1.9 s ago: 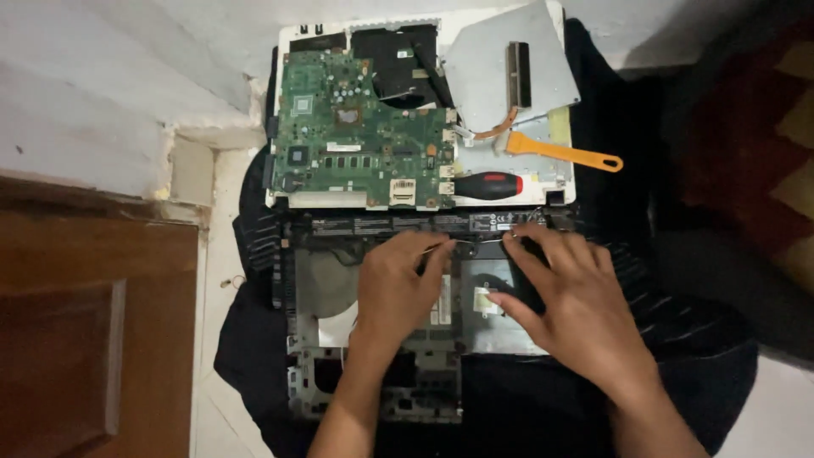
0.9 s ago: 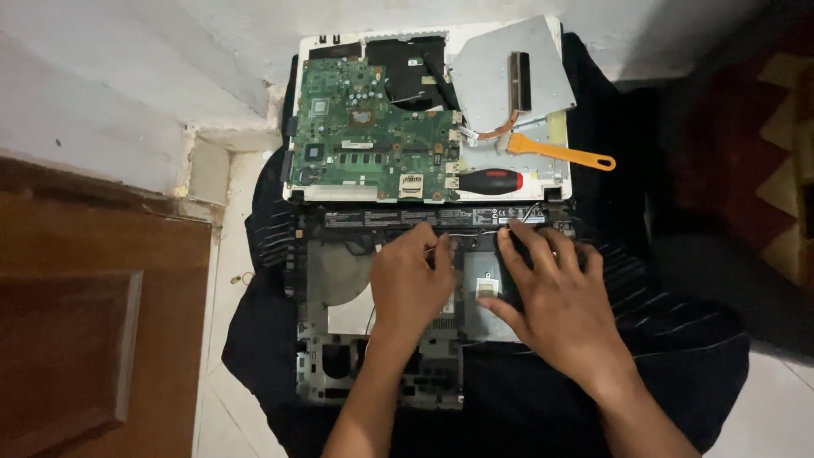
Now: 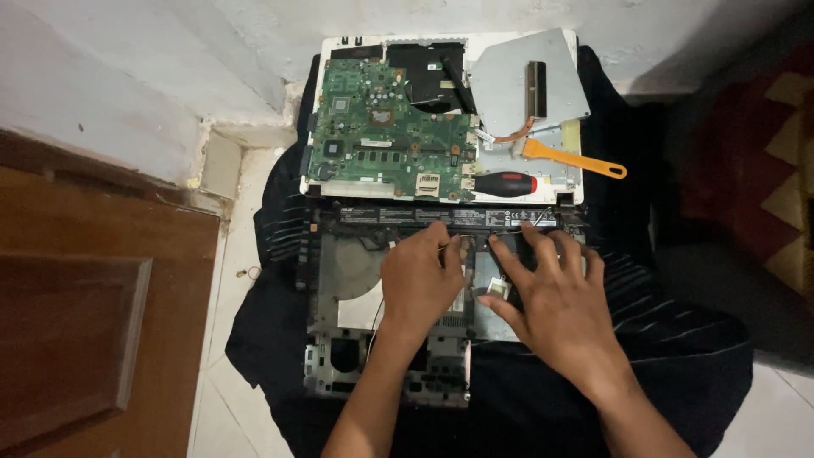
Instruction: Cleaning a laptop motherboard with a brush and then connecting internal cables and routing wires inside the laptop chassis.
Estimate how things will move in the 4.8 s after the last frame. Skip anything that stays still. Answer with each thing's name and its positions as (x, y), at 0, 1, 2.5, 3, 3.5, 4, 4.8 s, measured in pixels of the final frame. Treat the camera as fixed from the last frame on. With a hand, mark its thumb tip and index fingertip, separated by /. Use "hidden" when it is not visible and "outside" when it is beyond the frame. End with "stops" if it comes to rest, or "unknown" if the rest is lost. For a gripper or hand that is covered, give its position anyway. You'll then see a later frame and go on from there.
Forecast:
thin white wire: (448, 246) (447, 244) (444, 246) (443, 244) (487, 234) (429, 266) (501, 237)
left hand: (454, 243)/(446, 255) (453, 243)/(443, 255) (451, 244)/(442, 264) (454, 242)/(438, 256) (483, 241)/(478, 236) (521, 265)/(510, 260) (503, 244)/(492, 251)
right hand: (483, 299)/(499, 243) (481, 298)/(497, 242) (498, 294)/(520, 240) (481, 299)/(523, 237) (525, 246)/(520, 236) (530, 250)/(521, 239) (520, 256)/(519, 238)

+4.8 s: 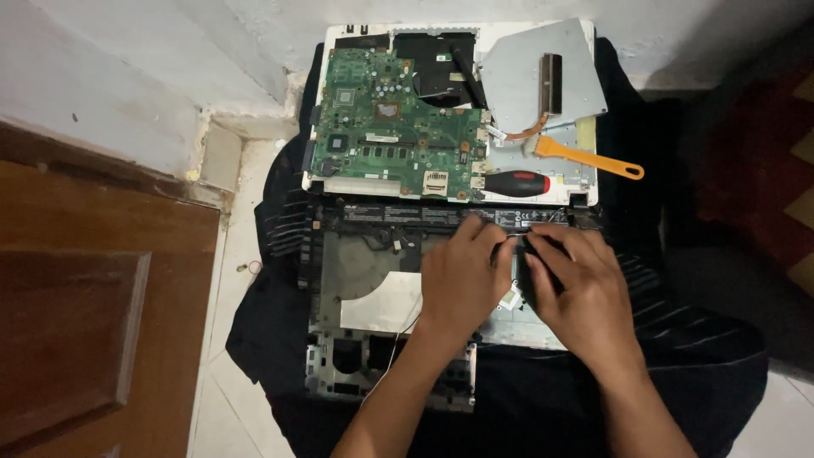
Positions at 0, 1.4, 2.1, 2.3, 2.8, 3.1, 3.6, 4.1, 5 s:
thin white wire: (509, 237) (512, 230) (506, 233) (506, 232) (514, 231) (517, 230) (496, 230) (479, 229) (481, 233)
left hand: (510, 245)/(498, 250) (501, 241)/(507, 238) (493, 242)/(494, 240) (491, 240)/(491, 238) (501, 237)/(504, 219) (509, 237)/(504, 231) (480, 241)/(481, 235) (461, 247)/(468, 232) (457, 254)/(471, 235)
right hand: (528, 257)/(527, 238) (517, 269)/(529, 242) (512, 285)/(532, 242) (505, 293)/(532, 239) (494, 300)/(531, 241) (490, 301)/(530, 242) (506, 284)/(529, 241) (504, 286)/(529, 240) (492, 290)/(509, 242)

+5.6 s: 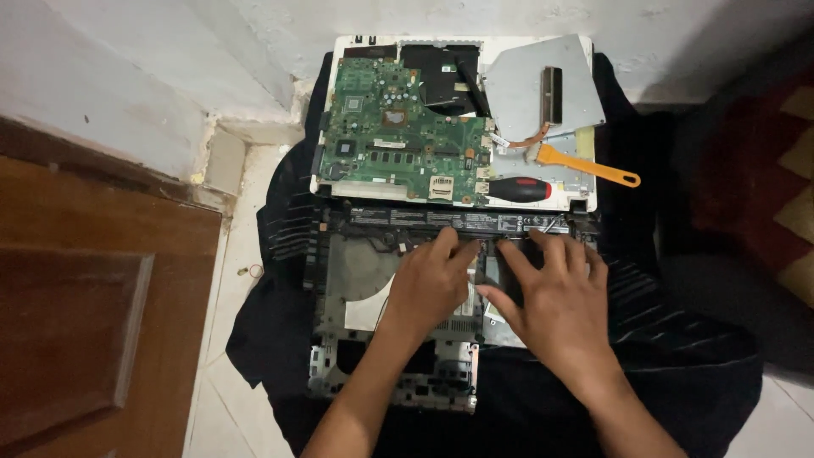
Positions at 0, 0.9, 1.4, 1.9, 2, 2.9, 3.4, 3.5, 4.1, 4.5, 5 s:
left hand: (457, 265)/(472, 243) (473, 286)/(469, 245) (465, 282)/(468, 252) (471, 281)/(469, 249) (474, 287)/(469, 249) (470, 254)/(465, 253) (465, 253)/(466, 262) stops
right hand: (481, 290)/(509, 244) (485, 291)/(508, 244) (499, 302)/(528, 244) (502, 312)/(527, 248) (495, 312)/(530, 248) (536, 249)/(537, 221) (537, 243)/(533, 233) (538, 243)/(533, 233) (536, 244)/(534, 233) (538, 243)/(534, 233) (532, 247)/(533, 232)

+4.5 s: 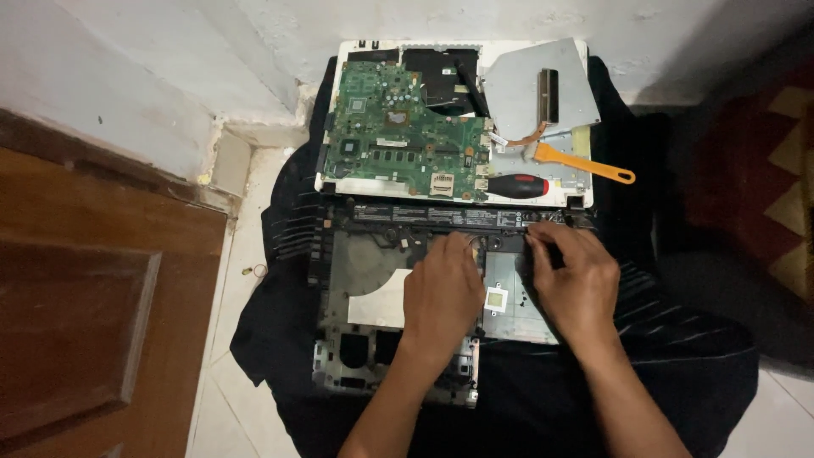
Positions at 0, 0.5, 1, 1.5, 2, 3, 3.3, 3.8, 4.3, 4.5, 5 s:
thin white wire: (478, 242) (479, 242) (478, 244) (479, 243) (482, 244) (480, 251) (482, 251) (482, 252) (482, 254) (482, 254) (480, 269)
left hand: (464, 250)/(466, 259) (464, 250)/(466, 261) (470, 261)/(469, 272) (468, 261)/(465, 271) (464, 280)/(477, 242) (468, 287)/(469, 246) (468, 286)/(471, 247) (468, 287)/(469, 248) (471, 284)/(470, 247) (470, 281)/(471, 247) (474, 294)/(479, 285)

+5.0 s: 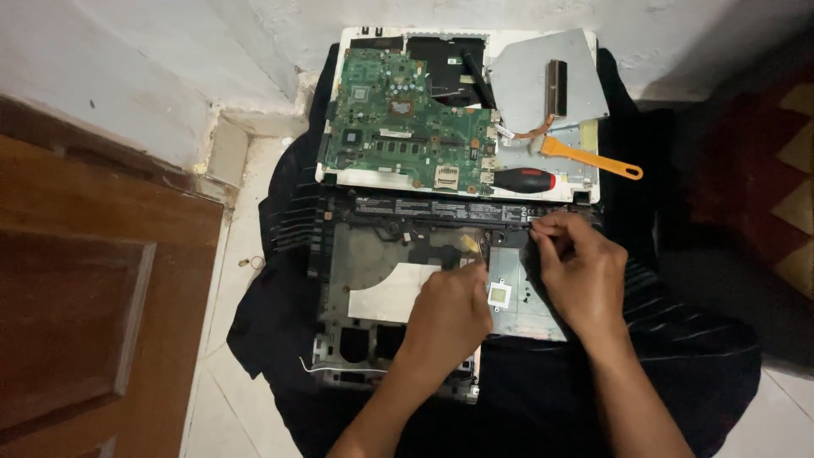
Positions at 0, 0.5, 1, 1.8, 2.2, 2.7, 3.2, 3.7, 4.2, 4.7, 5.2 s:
thin white wire: (486, 261) (484, 276) (485, 281) (480, 282) (476, 283) (479, 280) (478, 278) (483, 291) (492, 281) (502, 283) (504, 286)
left hand: (480, 286)/(484, 278) (481, 325)/(478, 290) (471, 335)/(472, 288) (472, 332)/(470, 296) (469, 330)/(469, 297) (473, 322)/(478, 300) (463, 287)/(471, 253) (471, 288)/(484, 248) (458, 291)/(481, 247) stops
right hand: (538, 238)/(540, 224) (539, 237)/(543, 222) (539, 238)/(543, 223) (529, 277)/(530, 248) (491, 295)/(479, 265) (483, 305)/(479, 282) (499, 312)/(482, 285) (498, 311)/(483, 284) (510, 292)/(496, 278) (517, 296)/(503, 278) (519, 308)/(503, 287)

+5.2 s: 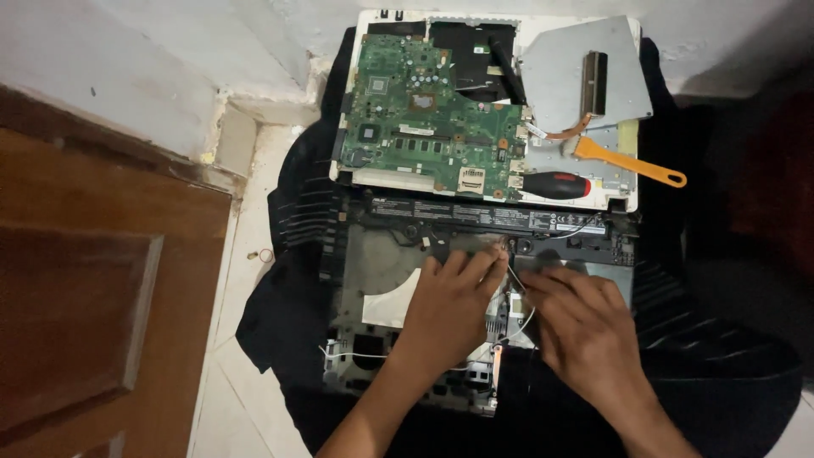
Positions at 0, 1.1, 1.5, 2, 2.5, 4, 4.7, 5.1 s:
left hand: (476, 301)/(500, 254) (476, 296)/(495, 253) (475, 299)/(496, 253) (479, 293)/(496, 249) (476, 295)/(491, 250) (489, 294)/(495, 250) (498, 294)/(499, 250) (496, 298)/(499, 261)
right hand: (543, 317)/(526, 295) (541, 303)/(528, 292) (550, 317)/(536, 293) (541, 322)/(521, 298) (543, 312)/(533, 299) (532, 311)/(524, 303) (528, 317)/(523, 305) (524, 309)/(524, 308)

